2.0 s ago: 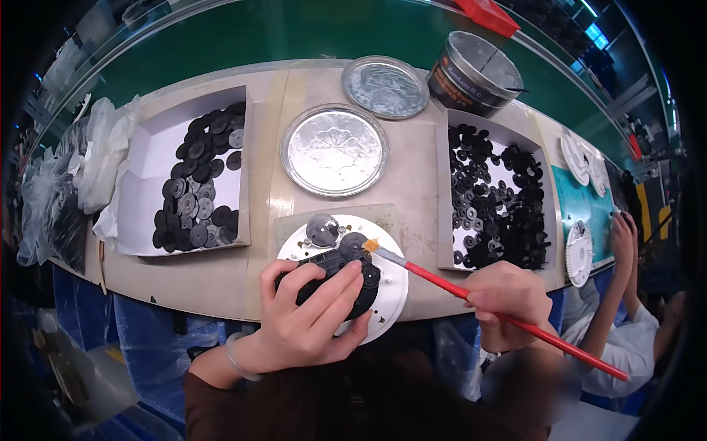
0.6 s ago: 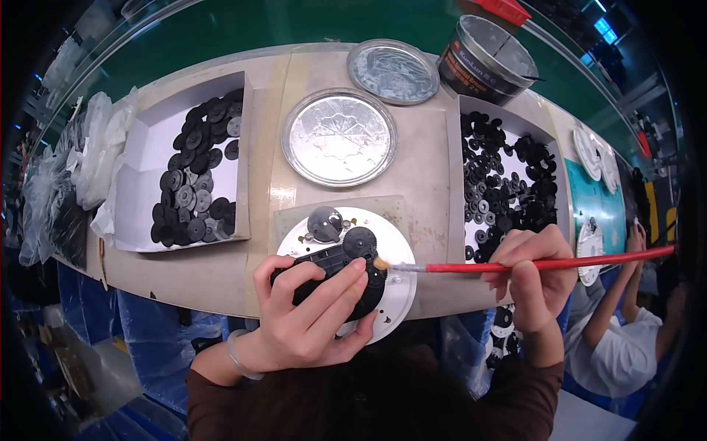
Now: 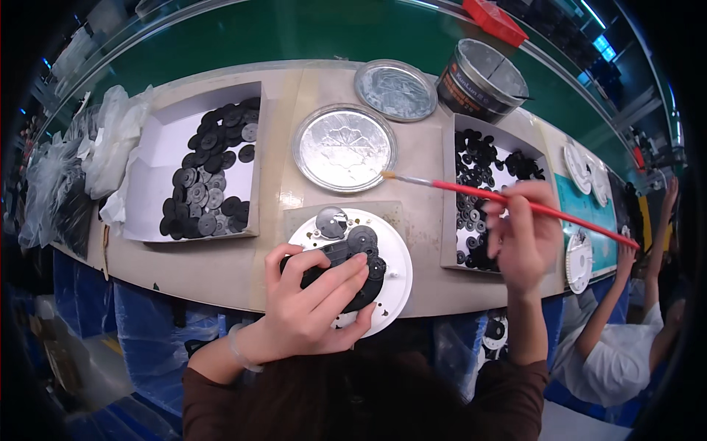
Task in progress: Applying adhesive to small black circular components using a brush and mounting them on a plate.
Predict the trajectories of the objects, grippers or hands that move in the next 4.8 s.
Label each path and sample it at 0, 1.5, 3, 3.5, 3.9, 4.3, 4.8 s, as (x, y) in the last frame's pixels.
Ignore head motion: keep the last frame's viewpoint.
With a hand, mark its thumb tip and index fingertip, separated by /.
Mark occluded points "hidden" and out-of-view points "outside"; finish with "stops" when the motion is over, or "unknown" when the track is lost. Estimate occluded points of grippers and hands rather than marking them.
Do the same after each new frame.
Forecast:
red-handled brush: (514, 203) (430, 165) stops
white round plate with black gear assembly: (348, 271) (295, 32) (237, 9) stops
dark spoon: (519, 97) (519, 97) (510, 85) (496, 69) (496, 69) (517, 88) (521, 78)
white tissue: (113, 208) (113, 208) (113, 208) (113, 208) (103, 129) (424, 19) (439, 45)
left hand: (359, 302)/(359, 274) (293, 26)/(297, 18) (122, 169)/(118, 160) (126, 214)/(104, 201) (99, 153)/(100, 155) (402, 14)/(390, 30) (439, 37)/(439, 46)
right hand: (516, 199)/(507, 192) (578, 284)/(578, 277) (517, 77)/(524, 91) (509, 66)/(511, 67) (504, 64)/(508, 66) (522, 92)/(522, 91) (523, 83)/(523, 82)

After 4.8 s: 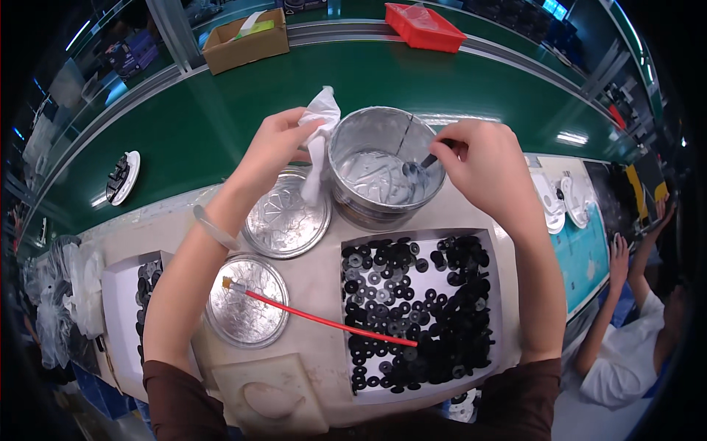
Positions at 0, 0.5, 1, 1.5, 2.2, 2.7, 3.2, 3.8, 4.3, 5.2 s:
metal can of adhesive: (383, 168) (385, 167) (386, 169) (387, 168) (387, 167) (387, 167) (390, 162) (410, 160) (415, 168) (407, 172)
dark spoon: (426, 162) (418, 160) (420, 151) (423, 152) (425, 154) (416, 156) (432, 137) (432, 181) (433, 187) (435, 197)
white tissue: (318, 135) (320, 141) (325, 151) (320, 148) (327, 141) (328, 149) (329, 160) (363, 111) (365, 191) (357, 196)
left hand: (319, 118)/(328, 124) (337, 117)/(332, 123) (342, 127)/(330, 128) (345, 123)/(332, 121) (342, 105)/(336, 109) (346, 114)/(335, 120) (339, 121)/(336, 122) (362, 137)/(364, 126) (360, 162)/(361, 153) (353, 166)/(352, 155)
right hand: (442, 150)/(443, 145) (441, 157)/(442, 152) (445, 151)/(446, 149) (450, 157)/(453, 151) (452, 159)/(457, 154) (445, 160)/(447, 154) (467, 149)/(468, 145) (449, 205)/(446, 204) (408, 196)/(410, 198) (453, 222)/(454, 219)

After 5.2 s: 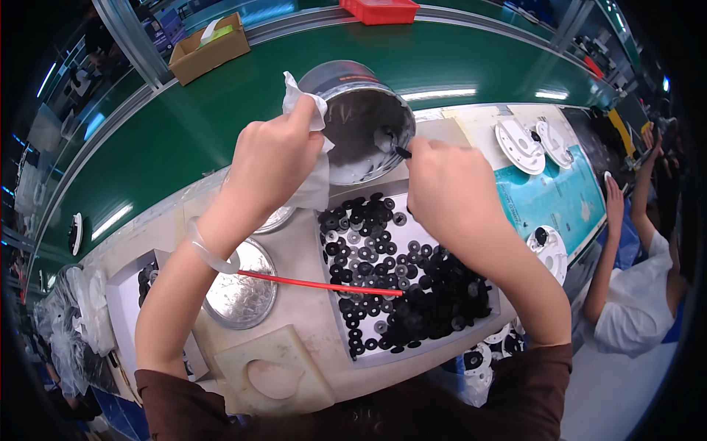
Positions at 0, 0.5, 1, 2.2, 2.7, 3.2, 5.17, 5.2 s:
metal can of adhesive: (353, 121) (357, 125) (351, 121) (361, 124) (359, 122) (336, 97) (145, 196) (145, 196)
dark spoon: (398, 149) (391, 166) (399, 149) (398, 163) (388, 167) (407, 127) (264, 278) (263, 277)
white tissue: (315, 154) (326, 158) (325, 159) (335, 164) (335, 163) (305, 139) (166, 219) (167, 219)
left hand: (311, 132)/(307, 121) (319, 133)/(314, 120) (317, 121)/(309, 112) (328, 120)/(318, 111) (328, 116)/(319, 110) (291, 92)/(284, 91) (140, 180)/(136, 179) (140, 181)/(136, 179)
right hand: (417, 167)/(419, 165) (418, 175)/(412, 171) (418, 170)/(420, 162) (419, 170)/(415, 176) (405, 175)/(388, 181) (445, 156)/(426, 157) (289, 300)/(276, 298) (289, 299)/(276, 297)

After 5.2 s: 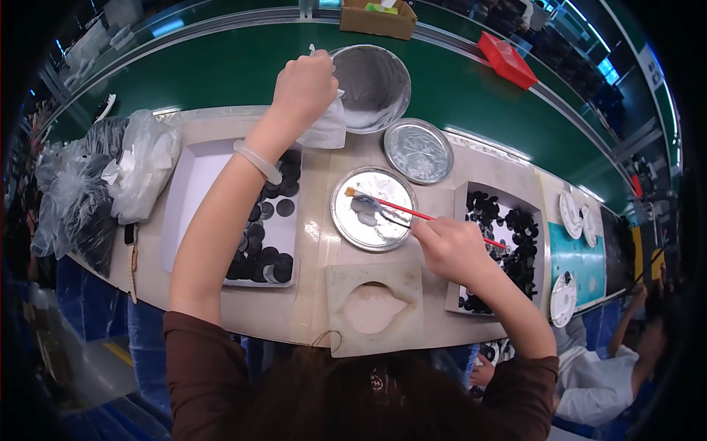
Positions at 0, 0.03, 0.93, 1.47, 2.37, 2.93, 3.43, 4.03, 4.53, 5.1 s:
red-handled brush: (423, 216) (423, 216) (423, 216) (429, 217) (453, 193) stops
dark spoon: (390, 218) (390, 216) (396, 230) (398, 229) (398, 229) (395, 222) (395, 223) (411, 230) (416, 222) (411, 223)
right hand: (428, 239)/(422, 232) (429, 238)/(423, 232) (430, 242)/(428, 234) (464, 227)/(469, 218) (489, 196)/(492, 192) (422, 239)/(429, 233) (437, 239)/(435, 235) (450, 246)/(448, 244) (453, 243)/(453, 242) (449, 240)/(450, 240)

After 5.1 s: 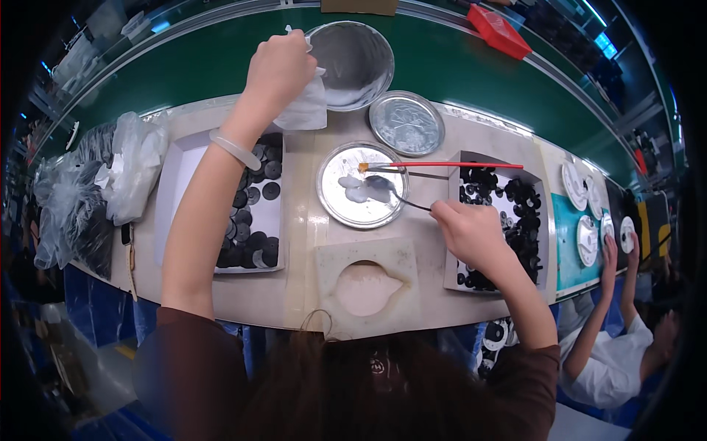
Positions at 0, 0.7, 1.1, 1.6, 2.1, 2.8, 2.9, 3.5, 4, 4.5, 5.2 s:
dark spoon: (402, 200) (367, 86) (349, 93) (364, 95) (355, 112) (391, 193) (384, 211) (404, 216) (383, 202) (382, 207) (373, 104)
white tissue: (307, 105) (311, 117) (319, 119) (314, 121) (321, 121) (314, 118) (316, 118) (311, 118) (312, 119) (314, 120) (318, 123)
left hand: (305, 56)/(296, 51) (306, 73)/(296, 71) (319, 75)/(308, 70) (310, 75)/(301, 73) (317, 76)/(305, 72) (306, 71)/(298, 71) stops
right hand: (443, 216)/(443, 215) (391, 110)/(390, 108) (357, 100)/(359, 104) (379, 105)/(382, 104) (367, 109)/(357, 118) (447, 213)/(434, 206) (432, 222)/(421, 218) (449, 227)/(441, 224) (430, 221)/(423, 216) (424, 220)/(418, 217) (390, 113)/(394, 118)

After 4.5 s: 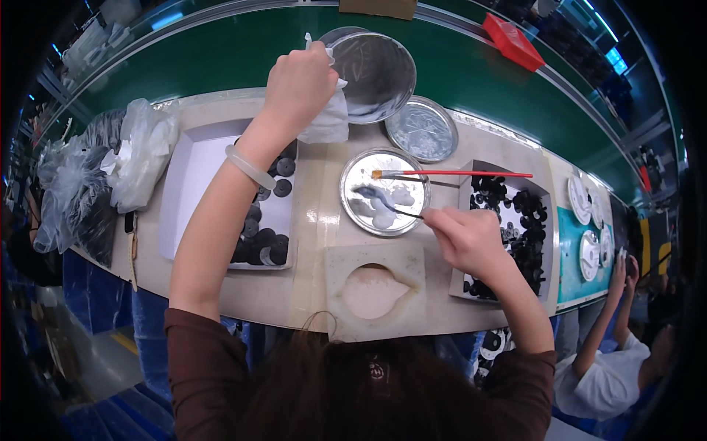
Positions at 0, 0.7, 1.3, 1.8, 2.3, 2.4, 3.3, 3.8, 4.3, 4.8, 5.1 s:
dark spoon: (394, 209) (390, 107) (406, 114) (381, 134) (442, 148) (425, 189) (396, 192) (389, 208) (401, 183) (383, 103) (366, 110)
right hand: (436, 225)/(429, 221) (408, 116)/(411, 122) (423, 121)/(421, 127) (399, 141)/(391, 151) (471, 175)/(461, 182) (462, 205)/(456, 200) (432, 205)/(427, 202) (433, 225)/(427, 220) (440, 201)/(436, 200) (392, 113)/(395, 115) (377, 109)/(373, 114)

